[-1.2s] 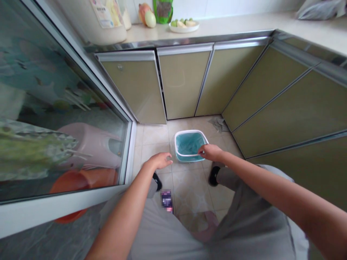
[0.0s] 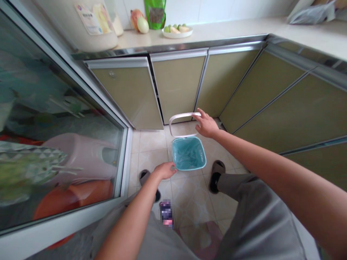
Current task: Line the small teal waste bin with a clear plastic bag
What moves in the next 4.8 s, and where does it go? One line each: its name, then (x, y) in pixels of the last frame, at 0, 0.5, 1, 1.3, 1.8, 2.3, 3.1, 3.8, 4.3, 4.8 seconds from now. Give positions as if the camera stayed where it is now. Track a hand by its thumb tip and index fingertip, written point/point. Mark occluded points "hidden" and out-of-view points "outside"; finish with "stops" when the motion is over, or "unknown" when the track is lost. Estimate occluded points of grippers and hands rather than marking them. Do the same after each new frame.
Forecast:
white hinged bin rim: (185, 125) (185, 126) (185, 126) (185, 126) (185, 126) (185, 126) (185, 126) (185, 126) (185, 126) (189, 140)
clear plastic bag: (189, 154) (189, 154) (189, 153) (191, 153) (196, 168) (245, 240) (204, 214) (193, 190) stops
right hand: (197, 126)/(193, 115) (205, 150)/(203, 152) (205, 149)/(206, 151) (211, 145)/(214, 148) (225, 165)/(226, 167) (325, 229)/(317, 233) (233, 180)/(233, 174) (215, 163)/(215, 163) (210, 131)/(212, 125) (205, 144)/(203, 141)

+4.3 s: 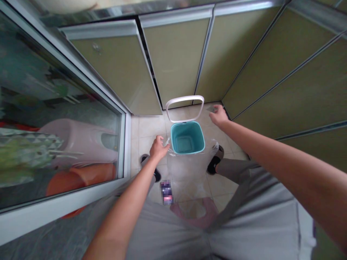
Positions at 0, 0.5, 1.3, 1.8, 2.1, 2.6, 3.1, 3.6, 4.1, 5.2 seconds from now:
white hinged bin rim: (185, 109) (187, 124) (188, 138) stops
left hand: (169, 144)/(163, 139) (170, 149)/(171, 147) (170, 154)/(170, 151) (181, 168)/(175, 174) (177, 173)/(169, 178) (171, 141)/(163, 154) (131, 55)/(158, 96) (165, 79)/(164, 101) (166, 149)/(162, 151) (170, 149)/(166, 148)
right hand: (210, 114)/(213, 108) (204, 127)/(202, 125) (214, 155)/(210, 152) (217, 179)/(221, 183) (215, 176)/(219, 182) (235, 131)/(238, 147) unknown

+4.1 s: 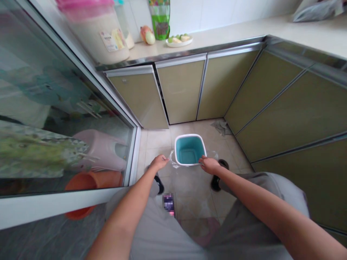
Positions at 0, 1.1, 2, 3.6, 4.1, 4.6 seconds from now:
white hinged bin rim: (190, 149) (190, 149) (187, 123) stops
clear plastic bag: (192, 181) (192, 181) (192, 181) (193, 183) (197, 194) (203, 210)
left hand: (170, 158)/(166, 160) (173, 159)/(170, 157) (174, 157)/(170, 161) (164, 153)/(164, 157) unknown
right hand: (201, 164)/(199, 163) (203, 161)/(201, 161) (197, 115)/(199, 113) (226, 164)/(226, 165) unknown

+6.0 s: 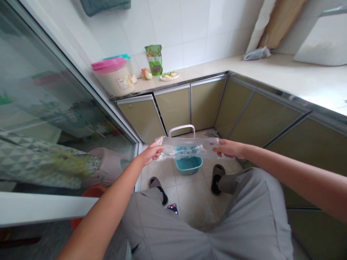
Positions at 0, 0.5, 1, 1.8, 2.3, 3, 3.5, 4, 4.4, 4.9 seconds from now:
clear plastic bag: (189, 149) (189, 154) (192, 160) (191, 162) (188, 156) (188, 157) (187, 159) stops
left hand: (165, 147)/(164, 139) (169, 153)/(170, 144) (170, 152)/(174, 143) (178, 143)/(178, 144) (172, 146)/(171, 145) (177, 162)/(179, 161) (175, 167)/(178, 168) stops
right hand: (212, 149)/(210, 144) (208, 145)/(207, 138) (181, 163)/(180, 158) (184, 166)/(182, 163) (192, 156)/(190, 156) (202, 162)/(199, 160) (205, 162)/(204, 163) (204, 160)/(203, 161) (205, 164)/(205, 165) (206, 165)/(204, 165)

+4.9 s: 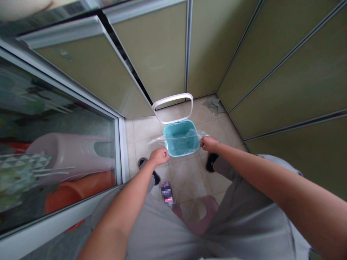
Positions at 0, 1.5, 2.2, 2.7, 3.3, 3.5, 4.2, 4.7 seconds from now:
left hand: (167, 155)/(167, 157) (160, 129)/(161, 129) (162, 127)/(163, 128) (160, 128)/(160, 126) (178, 155)/(177, 152) (178, 156)/(178, 151) (177, 157)/(178, 157) (165, 132)/(162, 128)
right hand: (204, 148)/(202, 147) (194, 121)/(194, 122) (193, 120)/(193, 122) (197, 126)/(196, 124) (190, 155)/(188, 149) (190, 154)/(188, 150) (190, 154)/(190, 155) (191, 155)/(191, 156)

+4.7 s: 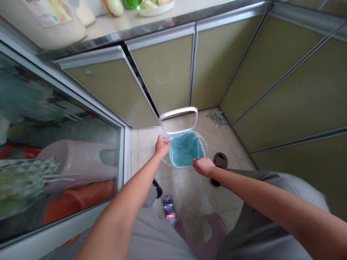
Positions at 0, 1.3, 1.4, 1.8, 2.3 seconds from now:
white hinged bin rim: (179, 121) (186, 149) stops
left hand: (171, 142)/(167, 138) (167, 161)/(173, 158) (170, 160)/(173, 153) (172, 163)/(169, 148) (172, 162)/(169, 148)
right hand: (195, 167)/(195, 168) (201, 176)/(197, 171) (200, 170)/(197, 165) (204, 162)/(201, 157) (177, 149)/(177, 143)

